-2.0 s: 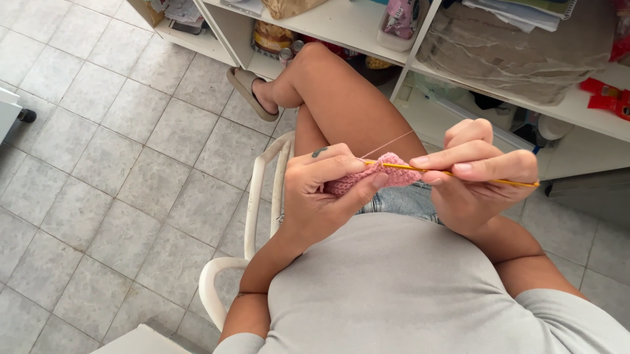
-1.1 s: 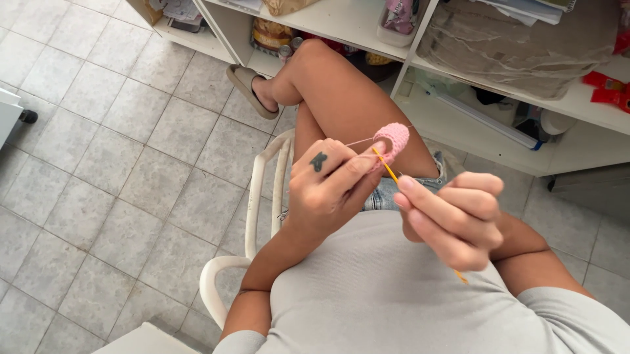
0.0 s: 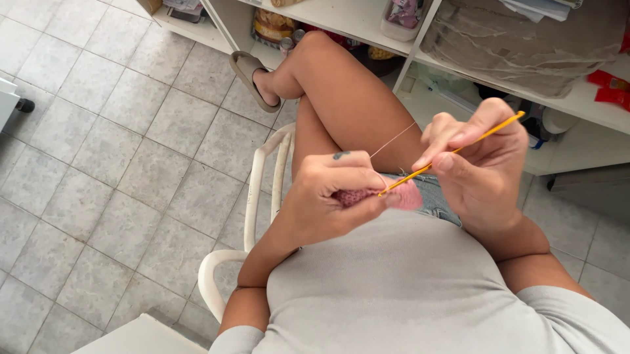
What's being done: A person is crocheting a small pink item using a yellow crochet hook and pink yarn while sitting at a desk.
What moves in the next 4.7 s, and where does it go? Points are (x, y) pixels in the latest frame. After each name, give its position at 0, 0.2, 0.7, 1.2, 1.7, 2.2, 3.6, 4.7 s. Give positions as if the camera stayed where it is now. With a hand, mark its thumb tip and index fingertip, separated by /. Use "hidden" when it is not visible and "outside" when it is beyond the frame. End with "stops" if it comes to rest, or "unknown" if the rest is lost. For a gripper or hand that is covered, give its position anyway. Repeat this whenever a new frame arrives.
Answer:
yellow crochet hook: (450, 154) (474, 157) (463, 224) (453, 233) (432, 198) (498, 174) (458, 154) (426, 223)
pink crocheted strip: (380, 197) (375, 184) (377, 174) (380, 171) (380, 179) (379, 191) (375, 225) (371, 167)
left hand: (401, 199)/(398, 193) (395, 185)/(402, 177) (385, 169)/(385, 170) (383, 163)/(387, 162) (397, 178)/(395, 169) (388, 183)/(397, 178) (393, 226)/(387, 230) (382, 159)/(382, 159)
right hand: (438, 156)/(464, 146) (451, 156)/(486, 148) (432, 205)/(472, 222) (426, 213)/(460, 232) (409, 192)/(434, 199) (479, 171)/(509, 166) (452, 161)/(463, 149) (408, 208)/(435, 226)

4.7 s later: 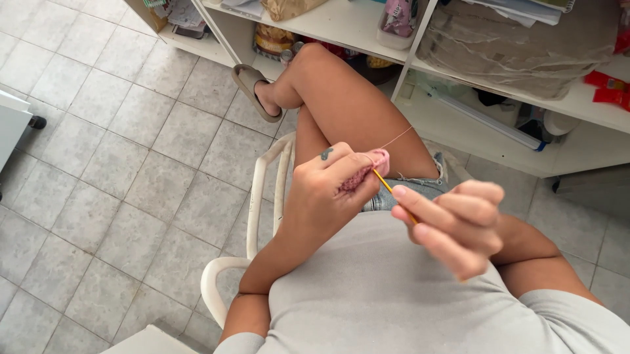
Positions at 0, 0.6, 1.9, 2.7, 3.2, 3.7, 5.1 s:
yellow crochet hook: (417, 222) (432, 188) (443, 192) (438, 156) (435, 149) (468, 195) (406, 173)
pink crocheted strip: (364, 170) (372, 183) (392, 178) (376, 227) (372, 198) (370, 185) (371, 164)
left hand: (375, 162)/(375, 162) (390, 179)/(384, 177) (392, 184)/(392, 164) (383, 227)/(383, 228) (384, 194)/(383, 196) (378, 179)/(392, 172) (383, 161)/(378, 162)
right hand: (400, 208)/(427, 225) (415, 184)/(431, 184) (429, 197)/(448, 192) (436, 155)/(446, 149) (429, 146)/(445, 142) (441, 187)/(474, 193) (391, 176)/(400, 186)

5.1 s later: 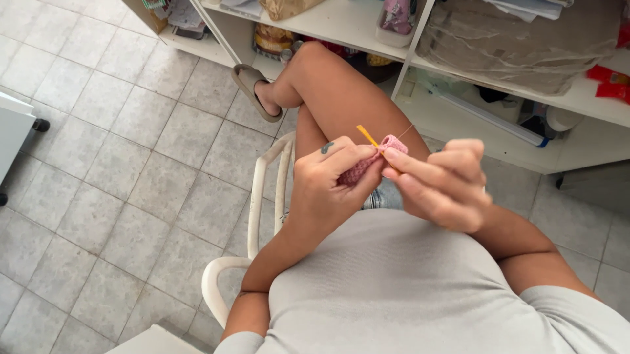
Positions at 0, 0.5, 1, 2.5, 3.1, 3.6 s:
yellow crochet hook: (406, 172) (473, 155) (454, 180) (414, 151) (402, 133) (377, 104)
pink crocheted strip: (370, 163) (374, 180) (379, 148) (367, 195) (371, 168) (336, 153)
left hand: (382, 160)/(377, 162) (380, 175)/(383, 172) (378, 158)/(374, 161) (382, 195)/(378, 190) (358, 153)/(360, 172) (328, 132)/(341, 155)
right hand: (391, 175)/(400, 185) (462, 151)/(481, 151) (442, 177)/(457, 179) (414, 150)/(425, 147) (389, 169)/(395, 152) (353, 150)/(338, 115)

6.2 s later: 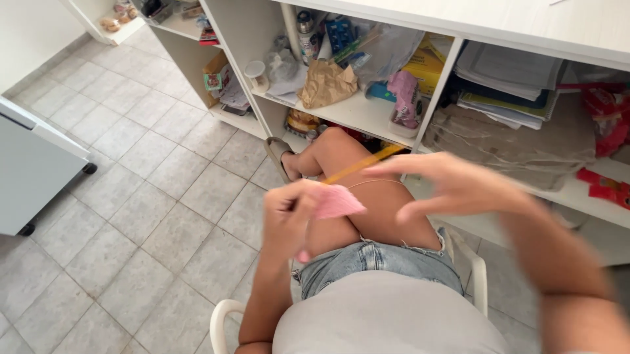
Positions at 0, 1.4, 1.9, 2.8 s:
yellow crochet hook: (360, 165) (350, 147) (353, 147) (376, 172)
pink crocheted strip: (327, 204) (344, 181) (350, 179) (347, 207)
left hand: (313, 193)/(327, 199) (318, 172)/(329, 185) (323, 173)/(333, 186) (362, 211)/(346, 205)
right hand: (404, 216)/(373, 174) (378, 176)/(374, 154) (385, 160)/(388, 158) (361, 180)/(354, 182)

